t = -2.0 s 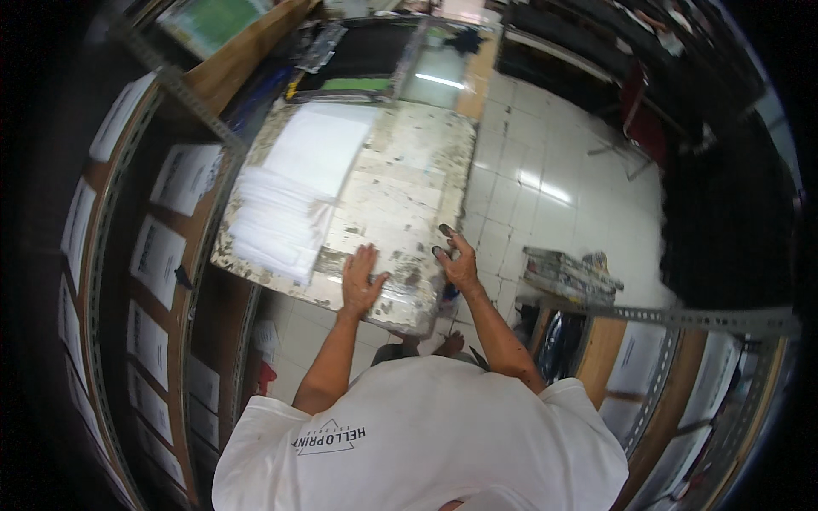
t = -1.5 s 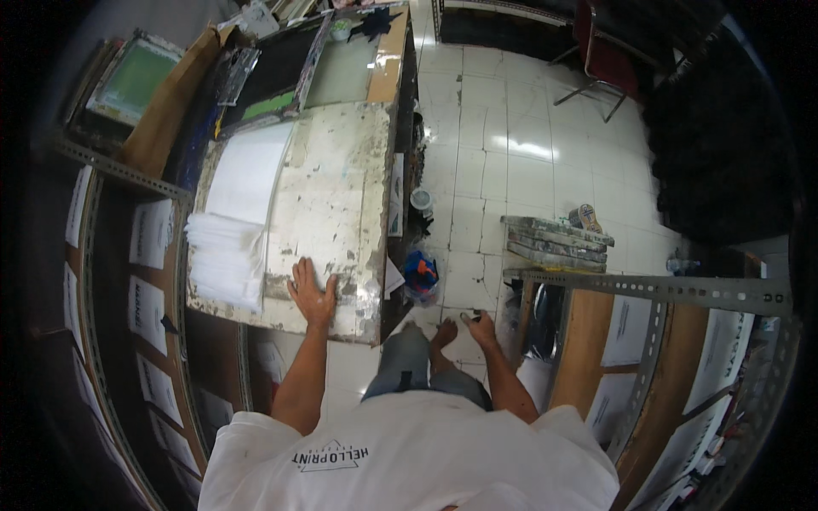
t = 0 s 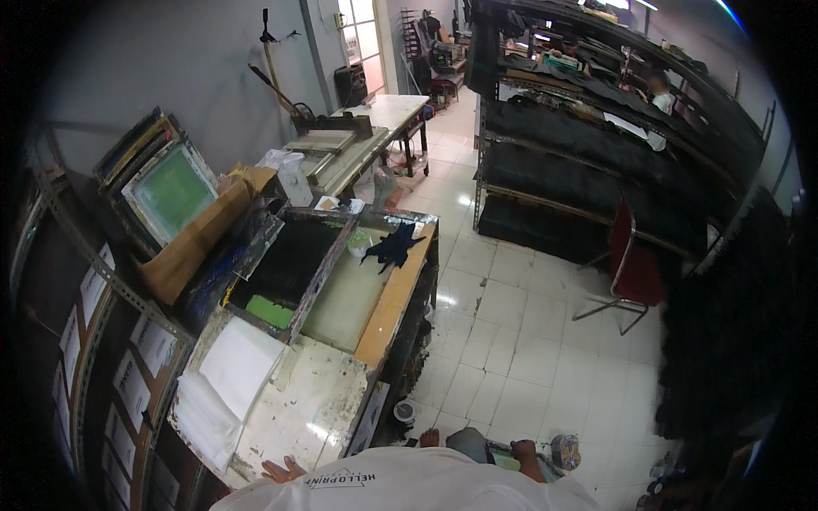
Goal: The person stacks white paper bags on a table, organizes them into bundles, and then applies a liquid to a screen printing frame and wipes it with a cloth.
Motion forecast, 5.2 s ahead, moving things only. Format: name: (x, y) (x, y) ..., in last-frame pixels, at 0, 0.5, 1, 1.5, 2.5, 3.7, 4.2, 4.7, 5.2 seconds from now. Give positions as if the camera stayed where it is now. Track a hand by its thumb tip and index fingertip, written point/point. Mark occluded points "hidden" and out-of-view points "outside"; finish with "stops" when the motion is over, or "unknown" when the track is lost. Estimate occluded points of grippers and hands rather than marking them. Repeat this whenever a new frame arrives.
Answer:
small dark wiping rag: hidden (344, 205) (344, 205) (344, 205) (344, 205) (347, 199) (331, 221) (310, 254) (310, 254)
right hand: (510, 443)/(510, 445) (534, 398)/(535, 399) (519, 301)/(521, 301) (393, 250)/(386, 232) (373, 213)/(370, 204) (348, 207)/(345, 192) (299, 191)/(310, 173) (321, 198)/(306, 191) (314, 197)/(301, 199)

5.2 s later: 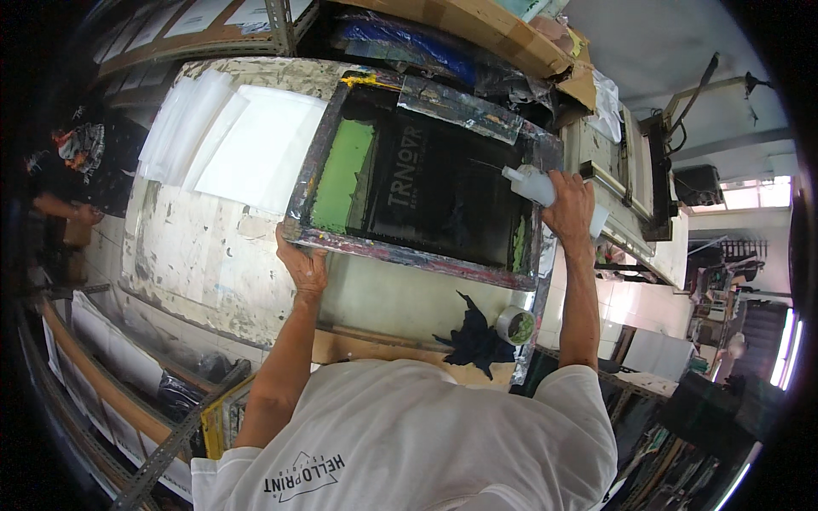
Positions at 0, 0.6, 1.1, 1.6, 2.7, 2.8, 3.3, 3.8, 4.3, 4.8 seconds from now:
translucent plastic squeeze bottle: (552, 194) (542, 239) (541, 192) (520, 248) (541, 227) (555, 212) (576, 142) stops
small dark wiping rag: (456, 215) (456, 215) (456, 215) (456, 215) (456, 215) (456, 215) (456, 215) (465, 223) (457, 207) (486, 155)
right hand: (558, 204)/(553, 181) (543, 248)/(531, 221) (544, 201)/(541, 179) (536, 258)/(523, 231) (550, 234)/(545, 206) (559, 220)/(565, 194) (572, 143)/(592, 151) (466, 242)/(464, 213) (461, 217)/(458, 204) (482, 156)/(487, 153)

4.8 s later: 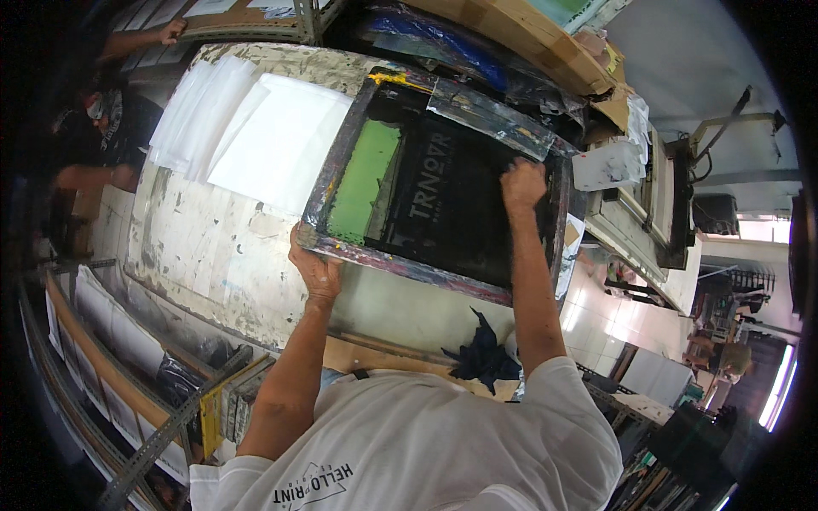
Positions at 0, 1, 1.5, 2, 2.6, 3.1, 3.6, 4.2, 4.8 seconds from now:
small dark wiping rag: (514, 170) (422, 145) (522, 198) (507, 200) (469, 201) (401, 197) (486, 230) (530, 246) (440, 134)
right hand: (509, 169)/(514, 166) (419, 152)/(427, 146) (512, 194)/(523, 192) (498, 203)/(505, 196) (463, 210)/(470, 204) (406, 211)/(409, 204) (478, 237)/(484, 227) (527, 247)/(532, 240) (435, 140)/(439, 134)

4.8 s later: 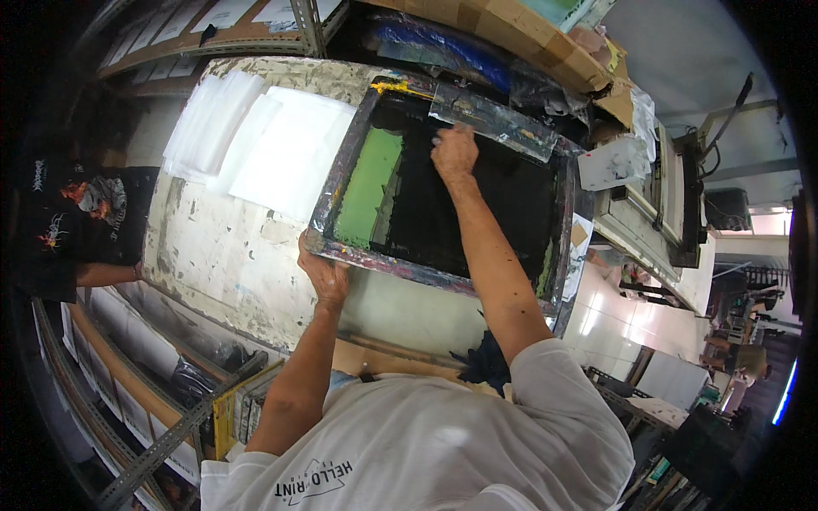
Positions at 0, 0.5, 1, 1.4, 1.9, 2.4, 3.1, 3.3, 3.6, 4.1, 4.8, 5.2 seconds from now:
small dark wiping rag: (441, 138) (532, 183) (412, 165) (418, 153) (436, 244) (461, 237) (461, 216) (539, 184) (466, 153) (544, 177) (415, 198) (480, 152)
right hand: (437, 145)/(441, 139) (525, 182)/(529, 176) (409, 176)/(410, 169) (414, 161)/(415, 154) (434, 260)/(435, 248) (457, 248)/(459, 235) (462, 223)/(462, 214) (534, 185)/(539, 177) (462, 154)/(465, 146) (535, 180)/(540, 172) (415, 205)/(415, 198) (480, 158)/(482, 148)

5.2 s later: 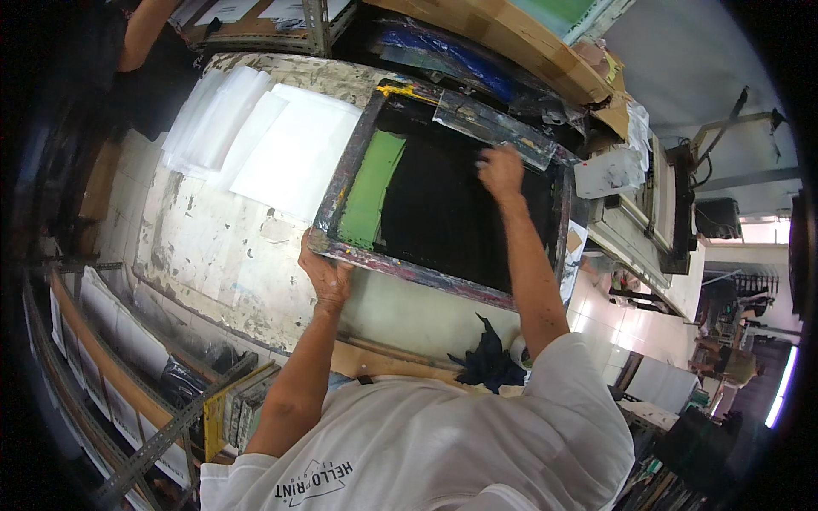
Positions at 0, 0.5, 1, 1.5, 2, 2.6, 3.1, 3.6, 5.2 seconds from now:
paint-stained screen printing frame: (447, 194) (451, 196) (453, 193) (460, 198) stops
small dark wiping rag: (486, 161) (516, 267) (535, 238) (533, 221) (541, 224) (542, 237) (542, 238) (543, 240) (552, 227)
right hand: (485, 166)/(487, 157) (510, 266)/(513, 256) (531, 239)/(532, 229) (531, 225)/(535, 214) (533, 230)/(537, 217) (537, 241)/(541, 233) (538, 243)/(541, 229) (534, 247)/(540, 231) (550, 234)/(555, 217)

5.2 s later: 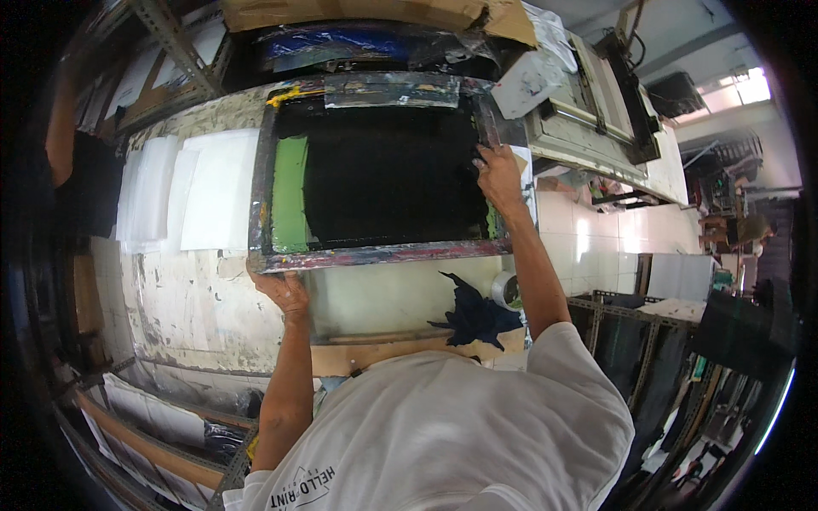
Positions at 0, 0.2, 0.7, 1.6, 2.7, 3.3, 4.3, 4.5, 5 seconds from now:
paint-stained screen printing frame: (378, 172) (387, 175) (393, 178) (385, 171) (362, 177) stops
small dark wiping rag: (482, 158) (529, 183) (523, 204) (523, 204) hidden hidden hidden hidden hidden
large navy blue cloth: (477, 316) (477, 316) (477, 316) (494, 304) stops
small cup of green ink: (507, 291) (507, 291) (513, 292) (534, 259) hidden hidden hidden hidden hidden
flat paint-stained squeegee: (391, 92) (391, 92) (391, 92) (391, 92) (402, 120) (411, 182) (370, 176) (380, 100) (398, 202)
right hand: (487, 166)/(485, 148) (529, 192)/(529, 176) (502, 292)/(533, 262) (497, 305)/(501, 301) (416, 137)/(408, 96) (426, 201)/(407, 151) (377, 191)/(355, 146) (382, 119)/(369, 80) (413, 222)/(391, 166)

